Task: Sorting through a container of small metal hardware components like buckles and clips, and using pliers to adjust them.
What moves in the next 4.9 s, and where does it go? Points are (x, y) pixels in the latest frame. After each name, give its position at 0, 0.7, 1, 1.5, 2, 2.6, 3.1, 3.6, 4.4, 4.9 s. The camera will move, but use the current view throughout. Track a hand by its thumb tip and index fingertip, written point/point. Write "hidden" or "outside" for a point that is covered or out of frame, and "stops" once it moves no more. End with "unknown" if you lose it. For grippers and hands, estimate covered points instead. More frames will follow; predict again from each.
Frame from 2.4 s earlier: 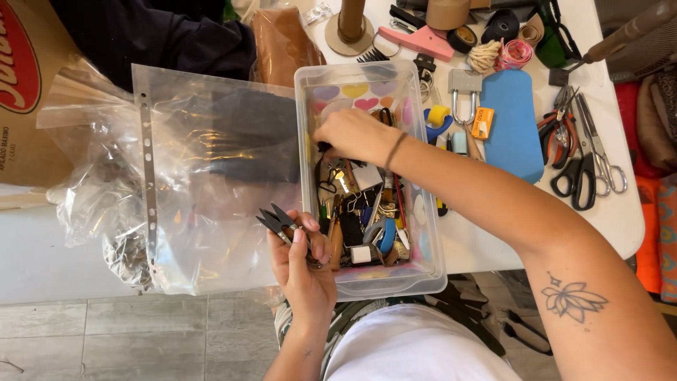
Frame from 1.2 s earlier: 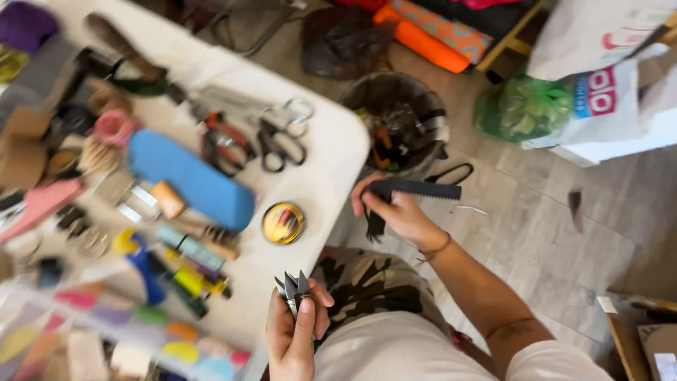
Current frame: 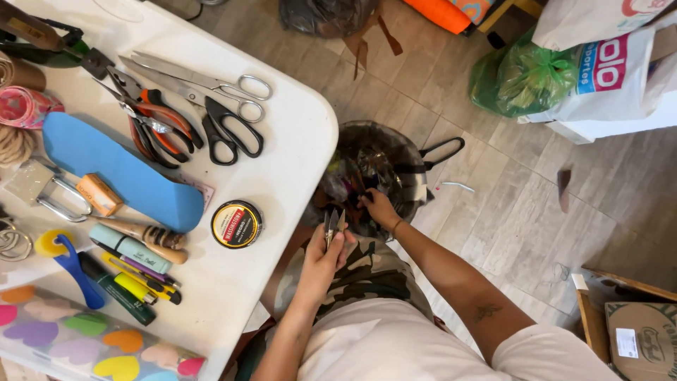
bunch of black-bladed thread snips: (333, 228) (266, 314) outside outside outside outside outside outside outside outside
black-lined trash bin: (370, 178) (354, 224) stops
small metal key ring: hidden hidden hidden hidden hidden hidden hidden outside (197, 300) (198, 302)
large metal buckle with black leather tab: hidden hidden hidden hidden outside outside outside outside outside (32, 337)
pale paper slip: (23, 362) (23, 362) (23, 362) (23, 362) (15, 363) (21, 376) outside stops
left hand: (336, 236)/(346, 229) (272, 328)/(285, 305) outside outside outside outside outside outside outside outside
right hand: (359, 195)/(363, 191) (326, 179)/(330, 170) (98, 375)/(91, 355) (104, 331)/(68, 366) (97, 366)/(97, 369) (83, 355)/(70, 360) outside outside (171, 321)/(163, 309) (34, 312)/(32, 317)

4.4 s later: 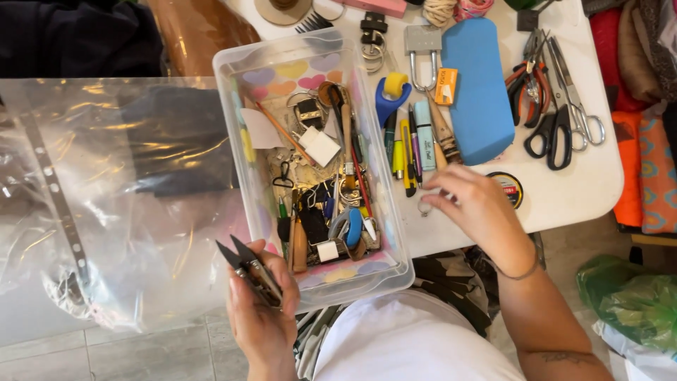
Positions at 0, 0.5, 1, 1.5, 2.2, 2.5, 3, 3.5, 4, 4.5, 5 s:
large metal buckle with black leather tab: (307, 111) (304, 114) (304, 66) outside (382, 29) (373, 47) stops
left hand: (236, 278)/(263, 246) (253, 277)/(258, 241) (258, 277)/(265, 245) (251, 280)/(256, 248) (259, 277)/(264, 253) (258, 285)/(269, 252) stops
right hand: (423, 203)/(423, 191) (321, 102)/(316, 104) (316, 78)/(320, 49) outside (291, 84)/(289, 80) (297, 102)/(299, 114) (320, 99)/(319, 102) (320, 103)/(318, 114) (306, 108)/(315, 114) (310, 102)/(297, 95) (296, 95)/(290, 101)

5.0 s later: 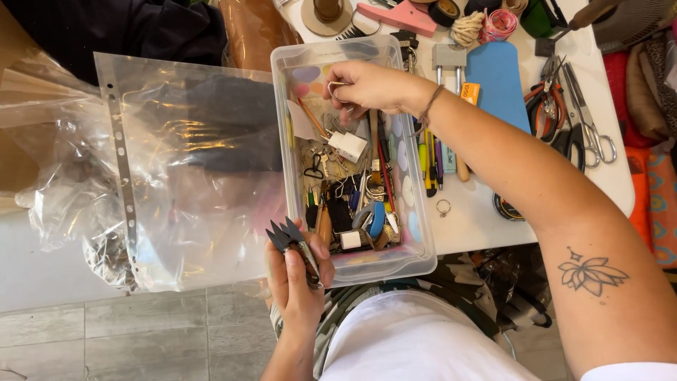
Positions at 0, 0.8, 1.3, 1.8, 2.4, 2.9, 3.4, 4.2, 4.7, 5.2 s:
bunch of black-bladed thread snips: (295, 249) (291, 245) hidden hidden (350, 232) (350, 232) (350, 232) hidden hidden hidden
bunch of metal D-rings: (340, 97) (352, 115) (361, 130) (329, 227) (292, 255) (287, 283) (285, 296) (346, 221) (348, 225) hidden
small silver buckle: hidden hidden hidden hidden hidden hidden hidden (384, 185) (394, 198) (383, 191)
white USB charger: (347, 145) (347, 145) (347, 145) (347, 145) (337, 142) (338, 128) stops
left hand: (292, 252)/(302, 225) (289, 249)/(297, 218) (322, 255)/(349, 217) (286, 203)/(337, 202) (272, 234)/(283, 206) (264, 263)/(275, 251) (260, 256)/(279, 265) (385, 208)/(376, 212) (377, 211)/(377, 213) (380, 212)/(379, 212)
right hand: (334, 94)/(328, 98) (340, 136)/(351, 131) (361, 130)/(365, 130) (331, 228)/(322, 226) (360, 159)/(333, 156) (350, 173)/(350, 177) (345, 165)/(340, 166) (377, 168)/(358, 157) (387, 229)/(377, 186) (396, 171)/(376, 164)

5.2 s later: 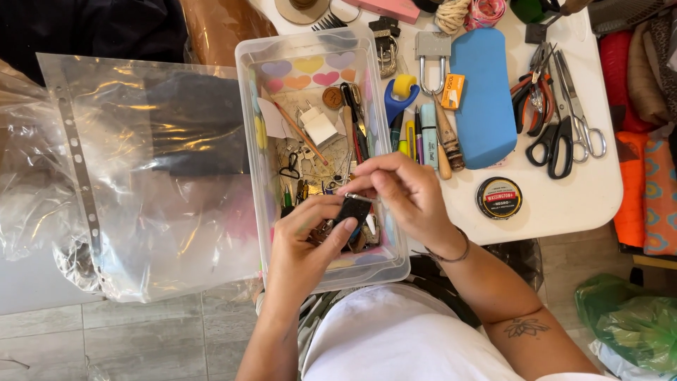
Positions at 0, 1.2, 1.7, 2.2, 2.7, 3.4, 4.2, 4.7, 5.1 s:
bunch of metal D-rings: hidden (348, 228) (337, 232) (321, 242) (310, 232) (312, 249) (336, 254) (341, 247) (342, 246)
small silver buckle: (359, 199) (375, 202) (370, 203) (360, 205) (345, 191) (352, 217) hidden hidden hidden
short black strap piece: (352, 213) (370, 213) (365, 216) (354, 219) (339, 208) (346, 232) (369, 240) (371, 234) (373, 233)
silver metal scissors: (579, 111) (579, 111) (577, 109) (586, 104) (504, 271) (400, 260) (408, 263) (403, 249) (402, 247)
left hand: (356, 220)/(355, 219) (369, 213)/(356, 229) (365, 217)/(343, 241) (358, 228)/(340, 241) (336, 217)/(331, 224) (348, 238)/(338, 253) (377, 251)/(351, 265) (383, 243)/(364, 255) (384, 242)/(365, 255)
right hand: (371, 179)/(351, 170) (543, 150)/(561, 141) (581, 147)/(591, 134) (589, 146)/(623, 123) (549, 302)/(474, 266) (444, 318)/(415, 287) (469, 313)/(411, 293) (468, 302)/(402, 289) (462, 306)/(405, 289)

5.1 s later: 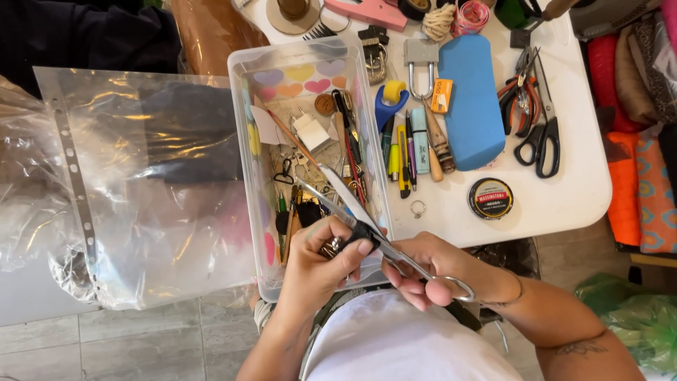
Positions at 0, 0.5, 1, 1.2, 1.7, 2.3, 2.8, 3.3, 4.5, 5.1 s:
bunch of metal D-rings: (331, 248) (329, 246) (350, 238) (349, 237) (325, 251) (320, 252) (311, 249) hidden hidden hidden
small silver buckle: hidden (353, 223) (384, 211) (385, 206) (358, 220) (352, 214) (352, 223) (351, 204) (363, 227) (368, 226)
short black strap piece: (362, 234) (357, 233) (379, 226) (380, 223) (353, 236) (344, 232) (337, 234) (347, 215) (360, 237) (364, 235)
silver metal scissors: (386, 246) (434, 124) (511, 110) stops
left hand: (372, 242)/(355, 256) (361, 240)/(347, 252) (383, 232)/(378, 236) (384, 229)/(381, 228) (358, 244)/(356, 239) (348, 234)/(347, 232) (342, 230)/(336, 231) (347, 221)/(352, 198) (356, 231)/(357, 247) (361, 230)/(354, 254)
right hand: (447, 302)/(395, 289) (442, 197)/(452, 145) (518, 134)/(519, 116) (511, 136)/(503, 125) (366, 226)/(357, 207) (359, 217)/(362, 214) (360, 226)/(370, 210) (363, 200)/(349, 189) (374, 223)/(368, 217) (383, 217)/(376, 209)

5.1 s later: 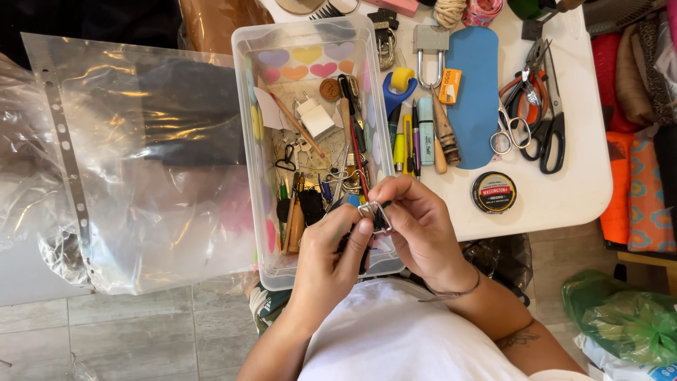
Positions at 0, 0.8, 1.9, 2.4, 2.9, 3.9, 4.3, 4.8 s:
bunch of metal D-rings: hidden hidden (353, 256) (426, 276) (517, 285) hidden hidden (81, 319)
small silver buckle: (374, 217) (374, 217) (341, 190) (440, 212) (549, 266) (495, 272) (400, 269) (137, 290)
short black strap piece: (370, 225) (371, 222) (356, 224) (461, 242) hidden hidden hidden hidden
left hand: (368, 221)/(359, 245) (366, 217)/(361, 238) (336, 198)/(360, 199) (438, 222)/(446, 236) (546, 265)/(541, 277) (488, 269)/(478, 279) (341, 278)/(352, 280) (30, 295)/(69, 280)
right hand: (390, 208)/(382, 200) (386, 214)/(390, 213) (365, 226)/(360, 232) (475, 238)/(475, 239) (562, 275)/(564, 273) (504, 274)/(511, 269) (420, 274)/(422, 265) (153, 285)/(155, 276)

